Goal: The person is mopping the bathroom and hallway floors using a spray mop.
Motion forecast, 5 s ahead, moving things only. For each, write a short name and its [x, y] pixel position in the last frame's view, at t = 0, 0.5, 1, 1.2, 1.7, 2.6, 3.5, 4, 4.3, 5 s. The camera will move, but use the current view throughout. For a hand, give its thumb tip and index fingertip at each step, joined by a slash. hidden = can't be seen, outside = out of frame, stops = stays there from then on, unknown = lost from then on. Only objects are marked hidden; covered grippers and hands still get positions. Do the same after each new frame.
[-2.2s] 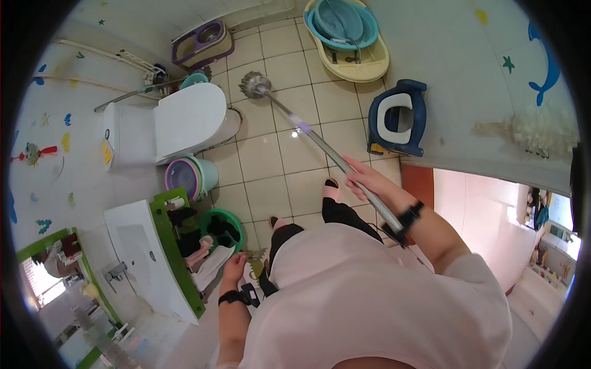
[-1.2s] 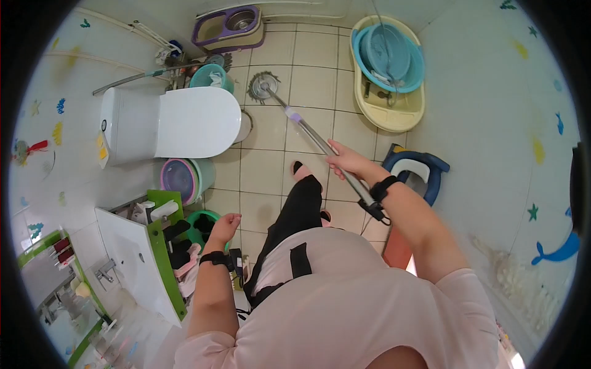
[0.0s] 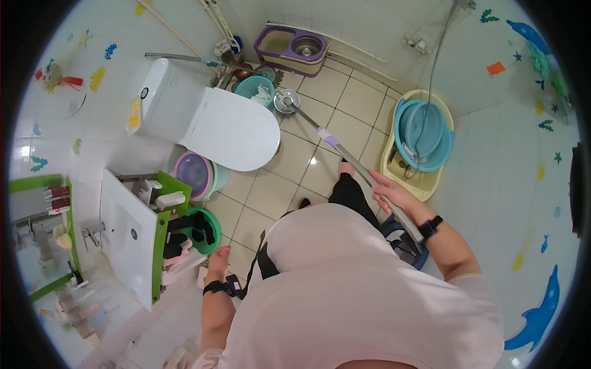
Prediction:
spin mop with steel handle and purple collar: [330, 139] [368, 125] [354, 72] [356, 67] [350, 41] [329, 39] [320, 52] [346, 34] [334, 20] [349, 29]
left hand: [229, 248]/[230, 249] [278, 187]/[278, 186] [269, 200]/[268, 204] [276, 174]/[276, 178] [281, 154]/[279, 159] [289, 151]/[289, 154] [295, 205]/[295, 205] [301, 205]/[301, 208] [297, 187]/[298, 190] [324, 151]/[323, 153]
right hand: [376, 189]/[370, 173] [416, 160]/[408, 150] [418, 84]/[408, 82] [410, 75]/[401, 74] [397, 35]/[386, 37] [388, 28]/[375, 31] [381, 39]/[385, 43] [422, 14]/[431, 18] outside/[417, 2] [387, 13]/[385, 21]

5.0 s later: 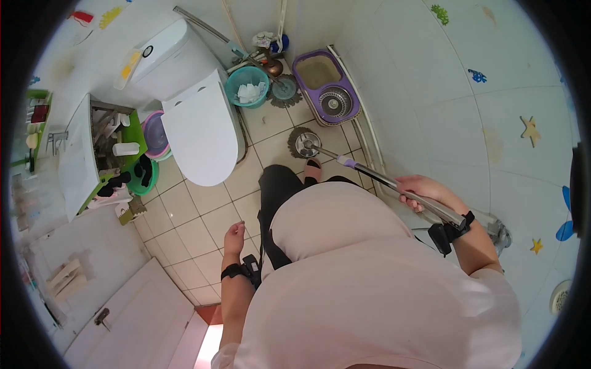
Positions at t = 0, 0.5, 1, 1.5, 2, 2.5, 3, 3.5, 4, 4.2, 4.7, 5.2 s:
spin mop with steel handle and purple collar: [348, 162] [365, 161] [373, 131] [385, 84] [333, 87] [320, 81] [330, 76] [337, 75] [359, 85] [354, 82] [376, 83] [358, 78]
white toilet lid with seat: [200, 131] [200, 131] [200, 131] [200, 131] [200, 131] [203, 137] [167, 87] [163, 74] stops
left hand: [242, 225]/[243, 223] [242, 215]/[241, 214] [254, 211]/[255, 210] [247, 204]/[246, 204] [240, 175]/[242, 180] [217, 179]/[224, 173] [133, 95]/[151, 95] [151, 69]/[159, 71] [221, 208]/[222, 215] [239, 188]/[241, 192] [243, 208]/[241, 212] [253, 197]/[253, 196]
right hand: [401, 188]/[394, 186] [420, 186]/[408, 184] [474, 174]/[452, 169] [493, 148]/[475, 137] [386, 108]/[380, 106] [374, 100]/[370, 99] [417, 130]/[405, 130] [429, 144]/[418, 136] [465, 149]/[451, 141] [448, 139]/[436, 131] [470, 143]/[456, 136] [438, 121]/[427, 116]

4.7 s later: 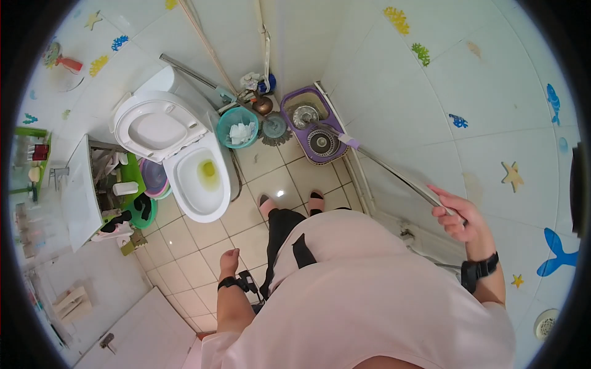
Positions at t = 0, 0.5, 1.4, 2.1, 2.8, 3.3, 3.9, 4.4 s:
spin mop with steel handle and purple collar: [352, 142] [335, 136] [308, 132] [319, 125] [355, 145] [343, 140] stops
left hand: [238, 250]/[236, 252] [246, 241]/[246, 239] [135, 92]/[137, 95] [229, 193]/[229, 193] [244, 232]/[242, 231] [253, 252]/[252, 250] [257, 240]/[256, 239] [250, 247]/[249, 246]
right hand: [444, 197]/[432, 188] [413, 176]/[404, 168] [398, 213]/[395, 196] [400, 216]/[394, 200] [440, 213]/[427, 200] [420, 181]/[410, 173] [405, 183]/[398, 172] [406, 190]/[399, 176]

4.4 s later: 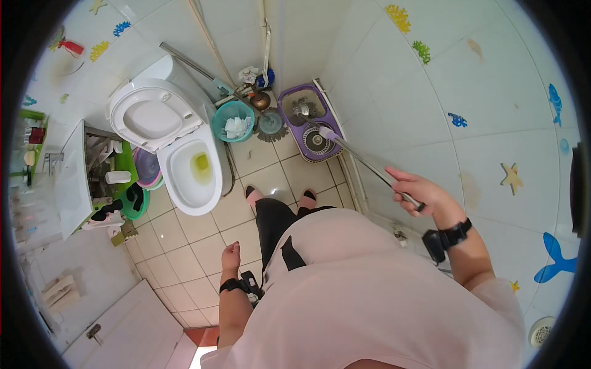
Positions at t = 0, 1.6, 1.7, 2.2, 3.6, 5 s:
spin mop with steel handle and purple collar: [330, 136] [322, 47] [327, 44] [359, 69] [339, 102] [336, 86]
left hand: [237, 244]/[237, 243] [206, 251]/[206, 250] [202, 248]/[203, 247] [212, 152]/[213, 150] [195, 204]/[184, 191] [200, 199]/[200, 198]
right hand: [398, 185]/[390, 171] outside unknown

